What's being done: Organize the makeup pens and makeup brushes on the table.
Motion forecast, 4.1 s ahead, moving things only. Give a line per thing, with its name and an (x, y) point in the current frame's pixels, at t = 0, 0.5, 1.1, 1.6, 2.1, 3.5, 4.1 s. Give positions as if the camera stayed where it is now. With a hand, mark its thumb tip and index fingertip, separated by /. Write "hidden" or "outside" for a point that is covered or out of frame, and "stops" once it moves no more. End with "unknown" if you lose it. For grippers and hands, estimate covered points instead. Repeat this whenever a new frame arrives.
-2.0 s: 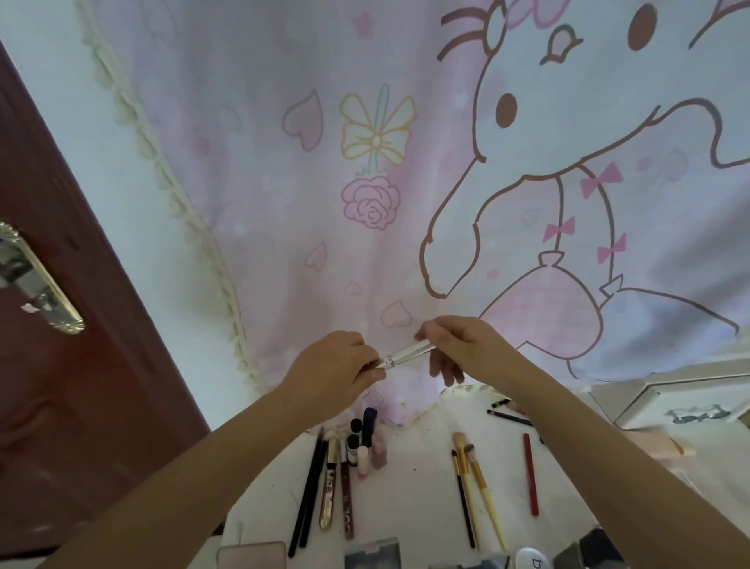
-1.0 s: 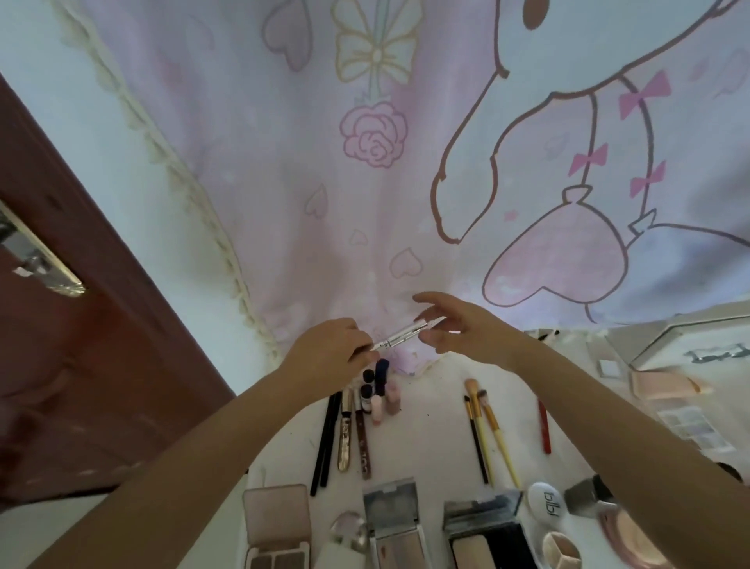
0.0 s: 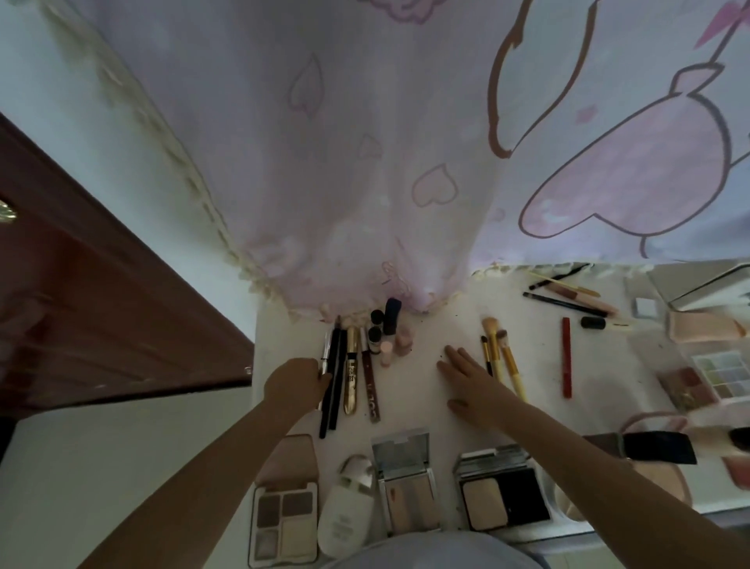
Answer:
red makeup pen: (566, 357) (566, 357) (561, 366) (528, 320) (427, 266) (316, 338) (317, 378)
left hand: (326, 365)/(310, 376) (428, 377)/(412, 373) (463, 378)/(444, 333) (519, 329)/(507, 330) (426, 256)/(407, 288) (299, 344)/(296, 343) (315, 361)/(308, 382)
right hand: (447, 396)/(439, 353) (536, 334)/(541, 335) (565, 334)/(572, 307) (548, 305)/(553, 310) outside (449, 344)/(449, 320) (443, 383)/(442, 340)

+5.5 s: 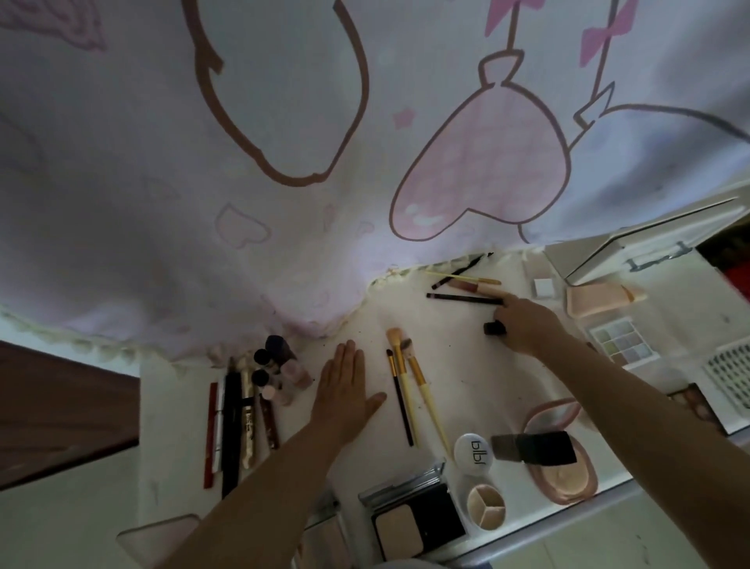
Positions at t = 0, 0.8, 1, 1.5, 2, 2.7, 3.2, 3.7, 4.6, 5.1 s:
beige concealer tube with black cap: (500, 328) (386, 340) (366, 345) (312, 314) (269, 330) (256, 335) (265, 339) (263, 342) (177, 401) (206, 411)
left hand: (381, 387)/(355, 344) (362, 332)/(368, 366) (339, 321)/(334, 368) (255, 263)/(271, 321) (272, 330)/(266, 342) (235, 316)/(253, 326) (236, 328)/(256, 323) (238, 329)/(256, 334) (165, 409)/(163, 417) (208, 411)/(200, 433)
right hand: (496, 325)/(498, 318) (399, 284)/(411, 327) (387, 278)/(373, 312) (334, 257)/(353, 314) (318, 321)/(284, 320) (295, 326)/(248, 314) (281, 306)/(257, 305) (282, 321)/(259, 333) (350, 418)/(349, 369) (350, 419)/(348, 371)

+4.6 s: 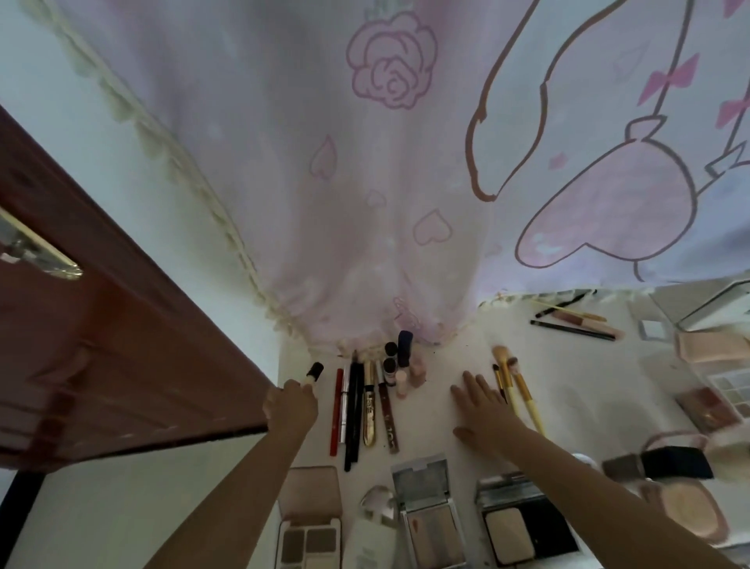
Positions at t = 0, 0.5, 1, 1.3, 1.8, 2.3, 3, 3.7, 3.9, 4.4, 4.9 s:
beige concealer tube with black cap: (309, 379) (331, 392) (329, 391) (341, 378) (413, 408) (411, 406) (416, 401) stops
pink-brown lip gloss tube: (586, 323) (586, 323) (586, 323) (586, 323) (586, 323) (586, 323) (580, 324) (589, 334) (573, 343) (560, 324) (575, 321)
left hand: (302, 383)/(294, 392) (333, 392)/(323, 411) (330, 392)/(321, 410) (348, 387)/(343, 385) (418, 412)/(415, 401) (408, 412)/(409, 411) (494, 402)/(458, 369) (489, 390)/(458, 361) (563, 366)/(534, 332) (579, 338)/(566, 350) (603, 327)/(590, 347)
right hand: (454, 424)/(453, 379) (454, 424)/(453, 380) (454, 423)/(453, 379) (453, 424)/(452, 380) (468, 432)/(459, 387) (472, 430)/(463, 388) (613, 327)/(611, 324) (604, 334)/(616, 330) (605, 311)/(603, 336) (600, 295)/(642, 318) (648, 294)/(650, 327)

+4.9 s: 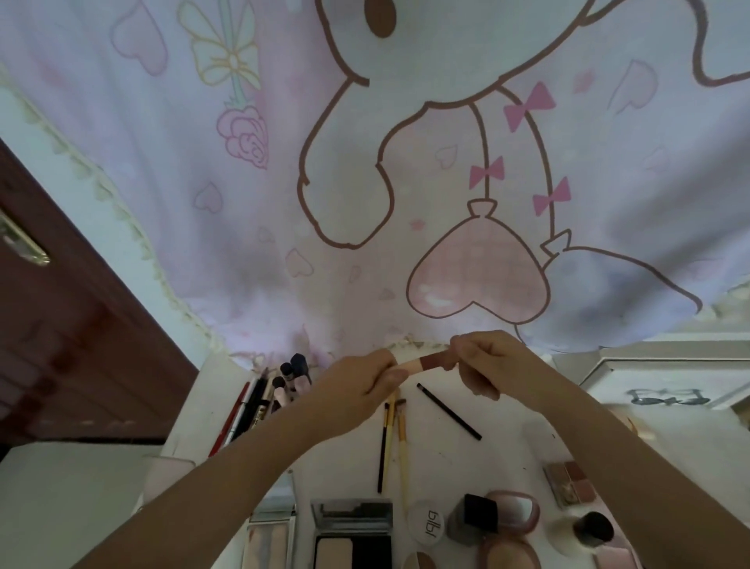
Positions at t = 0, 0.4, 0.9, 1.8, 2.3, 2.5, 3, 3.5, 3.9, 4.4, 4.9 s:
pink-brown lip gloss tube: (422, 364) (413, 362) (400, 354) (337, 401) (320, 408) (325, 409) (345, 395) (260, 395) (269, 409) (268, 412) (262, 430)
slim black makeup pen: (449, 411) (449, 411) (449, 411) (449, 411) (441, 405) (444, 408) (443, 408) (431, 405) (432, 415) (438, 422) (445, 416)
left hand: (405, 364)/(394, 381) (395, 365)/(385, 378) (380, 355)/(368, 378) (339, 418)/(341, 415) (326, 417)/(332, 421) (331, 415)/(330, 426) (348, 411)/(341, 425) (261, 403)/(250, 423) (266, 421)/(258, 434) (259, 413)/(255, 423) (373, 404)/(373, 390)
right hand: (445, 341)/(444, 371) (430, 346)/(432, 366) (431, 349)/(416, 337) (419, 388)/(413, 383) (445, 412)/(444, 392) (449, 418)/(448, 398) (452, 420)/(450, 404) (430, 421)/(437, 399) (436, 421)/(439, 403) (438, 418)/(439, 401) (466, 424)/(467, 424)

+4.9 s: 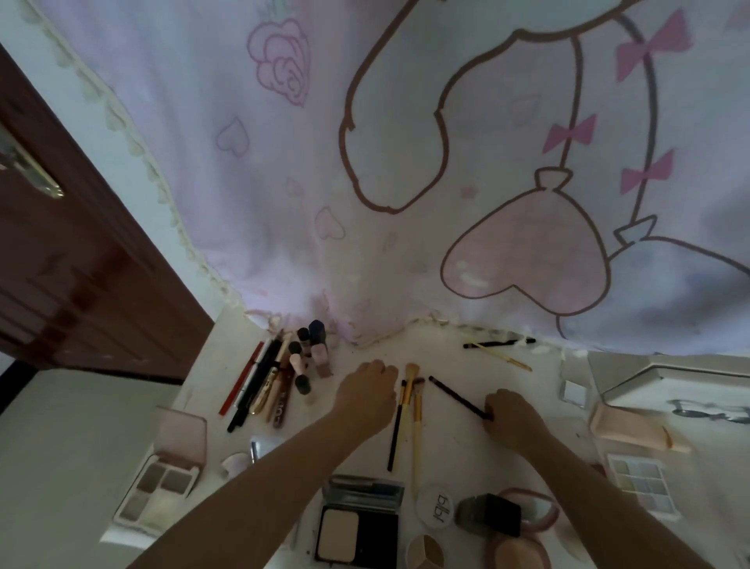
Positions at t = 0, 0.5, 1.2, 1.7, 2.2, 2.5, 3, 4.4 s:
slim black makeup pen: (463, 400) (470, 392) (443, 365) (456, 375) (423, 387) (377, 369) (350, 378) (355, 403)
long black makeup pencil: (498, 343) (498, 343) (498, 343) (498, 343) (498, 343) (498, 343) (498, 343) (459, 383)
left hand: (392, 382)/(393, 367) (446, 401)/(435, 404) (421, 369)/(410, 384) (422, 380)/(408, 393) (393, 398)/(392, 404) (354, 388)/(358, 391) (341, 392)/(336, 395) (441, 377)/(439, 370)
right hand: (485, 411)/(486, 411) (487, 389)/(486, 396) (537, 357)/(528, 354) (491, 367)/(485, 363) (442, 373)/(434, 359) (439, 368)/(430, 361) (464, 403)/(462, 391) (488, 384)/(471, 382)

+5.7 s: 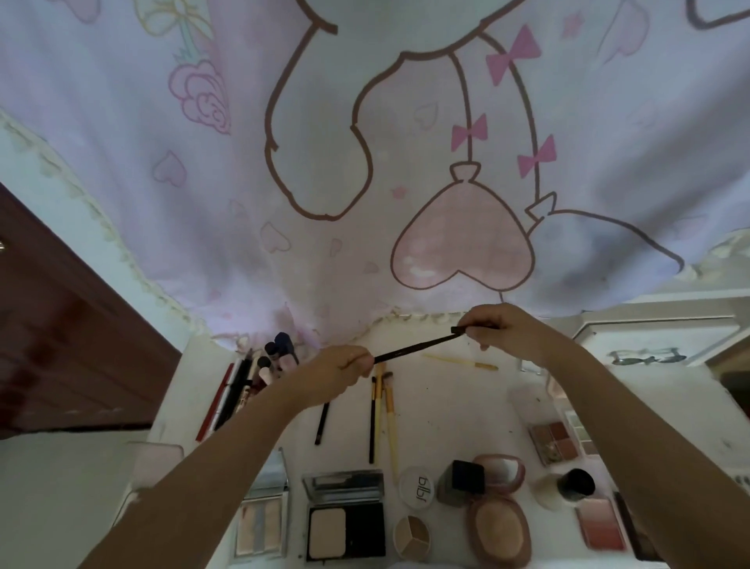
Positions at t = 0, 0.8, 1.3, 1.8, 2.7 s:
long black makeup pencil: (410, 350) (408, 355) (396, 376) (334, 395) (333, 399)
thin pale yellow makeup brush: (462, 361) (462, 361) (457, 362) (454, 362) (416, 420)
left hand: (366, 354)/(362, 375) (361, 368)/(356, 390) (369, 403)/(374, 401) (324, 424)/(323, 424) (387, 423)/(374, 419)
right hand: (464, 328)/(453, 333) (451, 338)/(438, 340) (420, 363)/(401, 344) (470, 371)/(466, 370) (410, 408)/(412, 407)

